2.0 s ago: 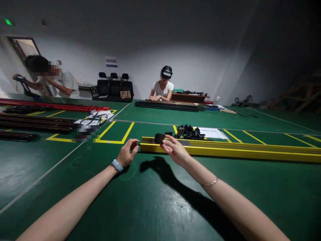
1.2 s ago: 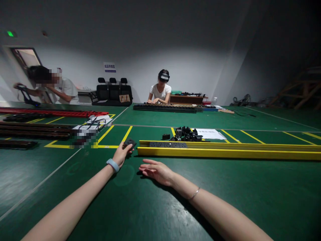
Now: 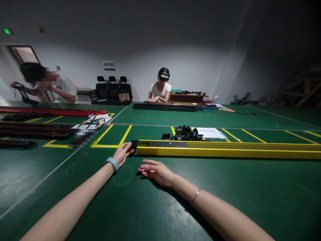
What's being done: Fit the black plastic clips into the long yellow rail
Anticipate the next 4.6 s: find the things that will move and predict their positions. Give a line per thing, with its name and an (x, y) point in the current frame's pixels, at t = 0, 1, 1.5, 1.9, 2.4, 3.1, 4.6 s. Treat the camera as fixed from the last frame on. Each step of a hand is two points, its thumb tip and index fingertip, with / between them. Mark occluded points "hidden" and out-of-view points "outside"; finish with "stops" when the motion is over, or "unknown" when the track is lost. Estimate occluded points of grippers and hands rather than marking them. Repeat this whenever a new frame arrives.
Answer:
black plastic clip: (134, 144) (136, 144) (144, 143) (135, 143) stops
dark socket-faced clip: (182, 145) (182, 145) (182, 145) (182, 145) (182, 145) (173, 144) (175, 144)
left hand: (132, 143)/(132, 144) (133, 143)/(132, 144) (135, 144)/(138, 146) (136, 146)/(140, 146) (141, 149)/(140, 148) (130, 148)/(130, 148) (132, 149)/(132, 149)
right hand: (145, 169)/(143, 161) (146, 168)/(143, 161) (146, 168)/(143, 161) (146, 168)/(143, 161) (162, 163)/(158, 157) (175, 157)/(173, 143) (175, 155)/(173, 145)

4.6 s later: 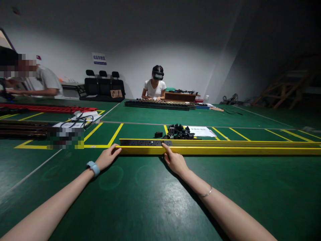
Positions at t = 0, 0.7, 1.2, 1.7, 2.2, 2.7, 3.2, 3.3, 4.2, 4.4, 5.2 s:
dark socket-faced clip: (156, 143) (156, 143) (156, 143) (156, 143) (156, 143) (157, 143) (158, 143) (159, 143) (168, 143) stops
dark socket-faced clip: (167, 143) (168, 143) (172, 143) (172, 143) (178, 143) stops
right hand: (166, 154)/(165, 144) (168, 154)/(165, 146) (170, 153)/(168, 147) (171, 153)/(169, 147) (172, 155)/(170, 144) (164, 156)/(161, 143) (160, 155)/(158, 143) (159, 154)/(157, 142) (165, 154)/(165, 145) (166, 153)/(166, 145) (156, 156)/(154, 142)

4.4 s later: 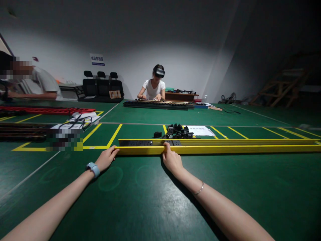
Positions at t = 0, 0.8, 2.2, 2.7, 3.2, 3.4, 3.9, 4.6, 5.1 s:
dark socket-faced clip: (135, 143) (135, 143) (135, 143) (135, 143) (135, 143) (135, 143) (143, 142) (148, 143) (154, 142)
dark socket-faced clip: (146, 143) (146, 143) (153, 143) (156, 143) (157, 143) (164, 142) stops
right hand: (166, 153)/(166, 145) (155, 156)/(153, 142) (153, 153)/(151, 145) (154, 153)/(154, 145) (155, 153)/(156, 142) (150, 155)/(149, 141) (149, 156)/(146, 143) (150, 156)/(147, 142) (150, 155)/(152, 143)

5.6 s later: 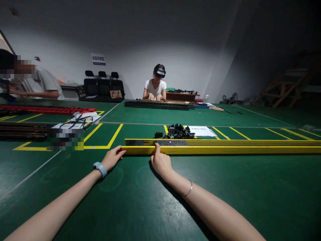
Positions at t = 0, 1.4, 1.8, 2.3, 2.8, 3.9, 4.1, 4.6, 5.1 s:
black plastic clip: (139, 143) (142, 144) (144, 143) (156, 143) (149, 143) stops
left hand: (126, 151)/(124, 153) (129, 154)/(131, 152) (129, 153)/(131, 151) (129, 153)/(129, 150) (130, 154)/(132, 146) (128, 153)/(129, 149) (128, 153)/(129, 149) (129, 153)/(129, 152) (128, 153)/(129, 152)
right hand: (155, 155)/(158, 143) (150, 157)/(148, 143) (149, 157)/(149, 144) (151, 155)/(152, 145) (150, 156)/(149, 143) (148, 157)/(148, 143) (148, 157)/(146, 143) (148, 157)/(146, 143) (180, 130)/(181, 128)

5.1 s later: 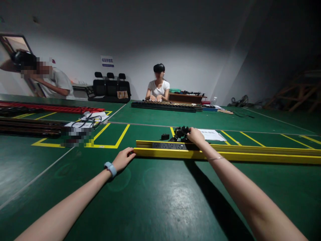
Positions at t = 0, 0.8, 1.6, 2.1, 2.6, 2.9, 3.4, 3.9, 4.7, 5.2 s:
black plastic clip: (187, 132) (183, 132) (172, 143) (189, 135) hidden hidden hidden hidden hidden hidden
black plastic clip: hidden hidden hidden hidden (182, 135) (182, 135) (175, 133) (161, 153) (158, 172) (207, 131)
left hand: (136, 154)/(136, 153) (136, 154)/(136, 153) (138, 156)/(140, 150) (129, 150)/(128, 147) (128, 150)/(128, 148) (123, 148)/(125, 147) (123, 148)/(126, 145) (129, 152)/(131, 151) stops
right hand: (188, 133)/(189, 131) (184, 132)/(185, 130) (172, 146)/(175, 138) (187, 135)/(190, 135) (180, 142)/(182, 139) (184, 139)/(182, 135) (179, 134)/(180, 128) (167, 157)/(164, 149) (160, 177)/(155, 165) (206, 133)/(209, 131)

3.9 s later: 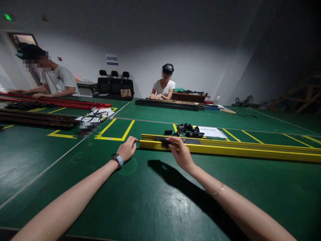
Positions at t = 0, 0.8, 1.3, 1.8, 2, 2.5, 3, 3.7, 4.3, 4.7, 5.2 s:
black plastic clip: (166, 143) (162, 160) (209, 127) hidden hidden hidden hidden hidden hidden hidden hidden
black plastic clip: hidden hidden hidden hidden (190, 127) (188, 127) (168, 140) (133, 137) (137, 137) stops
left hand: (136, 143)/(138, 142) (137, 144)/(139, 143) (137, 145)/(139, 144) (137, 145)/(139, 144) (138, 144)/(140, 143) (138, 144)/(140, 143) (137, 143)/(140, 142) (134, 136)/(133, 134) (136, 137)/(135, 135) stops
right hand: (171, 147)/(169, 139) (164, 165)/(160, 154) (207, 129)/(211, 127) unknown

